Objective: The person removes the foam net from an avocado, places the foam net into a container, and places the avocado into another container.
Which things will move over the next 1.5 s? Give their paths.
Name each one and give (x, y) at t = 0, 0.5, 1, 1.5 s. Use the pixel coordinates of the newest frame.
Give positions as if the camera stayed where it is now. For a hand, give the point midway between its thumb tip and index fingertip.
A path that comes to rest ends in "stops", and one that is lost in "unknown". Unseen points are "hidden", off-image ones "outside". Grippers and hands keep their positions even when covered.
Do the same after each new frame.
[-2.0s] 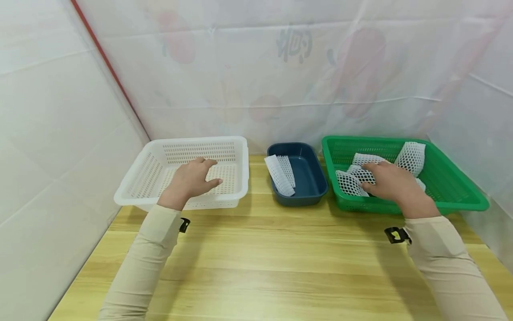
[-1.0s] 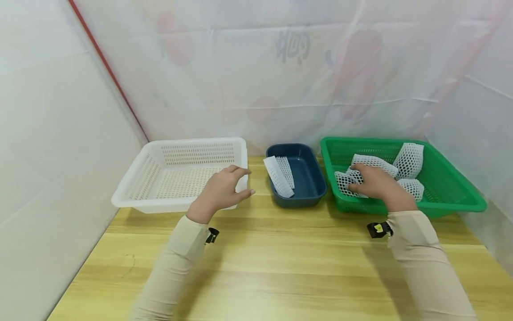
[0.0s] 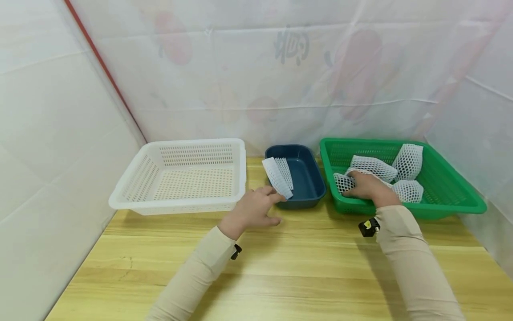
dark green avocado: (346, 184) (344, 184) (345, 181) (351, 172)
white foam net sleeve: (345, 184) (343, 184) (344, 181) (350, 173)
left hand: (287, 212) (290, 225) (288, 224) (286, 212)
right hand: (351, 185) (351, 185) (349, 181) (357, 172)

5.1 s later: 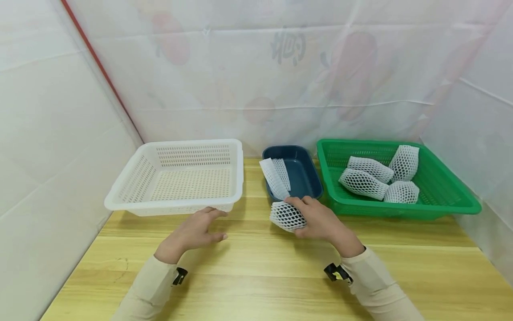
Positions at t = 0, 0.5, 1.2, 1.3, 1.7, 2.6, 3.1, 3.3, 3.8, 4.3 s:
dark green avocado: (289, 217) (279, 222) (282, 218) stops
white foam net sleeve: (289, 217) (279, 222) (282, 218) (281, 218) (283, 218) stops
left hand: (229, 228) (222, 229) (222, 229) (223, 229) (233, 229) (260, 226) (262, 221) (262, 218) (268, 216) (275, 216)
right hand: (294, 219) (284, 224) (287, 218) (287, 218) (294, 217) (305, 219) (309, 220) (310, 220) (307, 219) (306, 218)

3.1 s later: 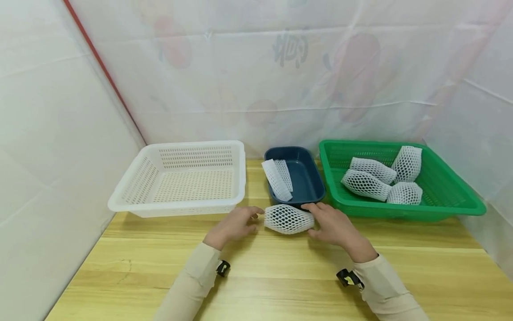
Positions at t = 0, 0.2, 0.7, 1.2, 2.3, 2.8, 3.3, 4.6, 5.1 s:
left hand: (264, 222) (265, 219) (271, 217) (277, 217) (279, 219) (274, 218) (273, 222) (275, 212) (280, 214)
right hand: (311, 221) (313, 221) (310, 220) (308, 220) (309, 219) (315, 219) (317, 222) (302, 217) (294, 218)

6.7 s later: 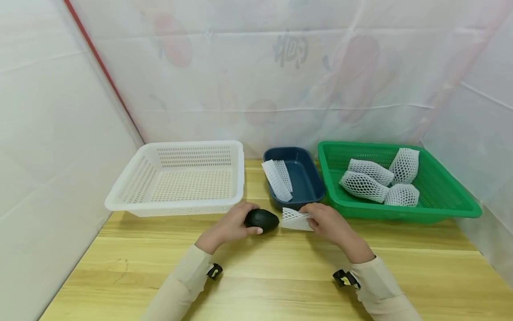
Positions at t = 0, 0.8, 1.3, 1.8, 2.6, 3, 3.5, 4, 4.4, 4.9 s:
dark green avocado: (262, 220) (255, 223) (250, 227) (242, 230) (229, 230) (226, 229) (226, 229) (224, 217) (223, 206) (220, 195)
white foam net sleeve: (297, 219) (300, 215) (301, 206) (301, 190) (295, 178) (298, 174) stops
left hand: (264, 221) (257, 225) (251, 231) (242, 234) (229, 235) (227, 234) (226, 233) (223, 222) (221, 211) (218, 198)
right hand: (309, 218) (313, 215) (311, 202) (311, 184) (310, 166) (309, 169) (296, 186) (286, 191) (278, 191) (272, 194)

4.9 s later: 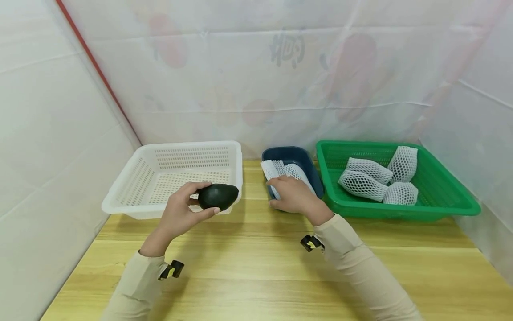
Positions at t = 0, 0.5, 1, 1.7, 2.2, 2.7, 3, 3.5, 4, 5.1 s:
dark green avocado: (218, 196) (212, 185) (196, 194) (218, 191) stops
left hand: (216, 199) (211, 188) (206, 186) (213, 185) (234, 188) (247, 191) (255, 193) (265, 196) (274, 198) (293, 209)
right hand: (270, 195) (265, 198) (263, 200) (270, 201) (278, 200) (286, 196) (294, 194) (305, 188) (317, 183) (342, 177)

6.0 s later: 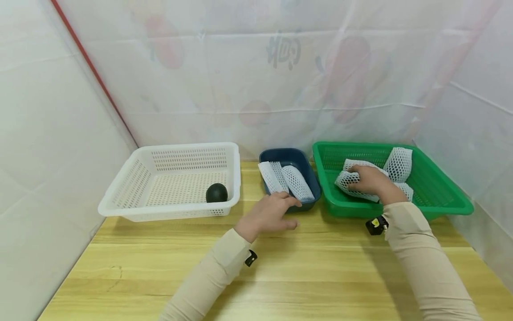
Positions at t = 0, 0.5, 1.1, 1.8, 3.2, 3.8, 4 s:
avocado wrapped in white foam net: (355, 184) (354, 183) (354, 183) (354, 185) (355, 175) stops
left hand: (304, 217) (310, 223) (314, 231) (316, 235) (318, 227) (306, 225) (302, 224)
right hand: (353, 179) (356, 180) (360, 182) (363, 186) (361, 174) stops

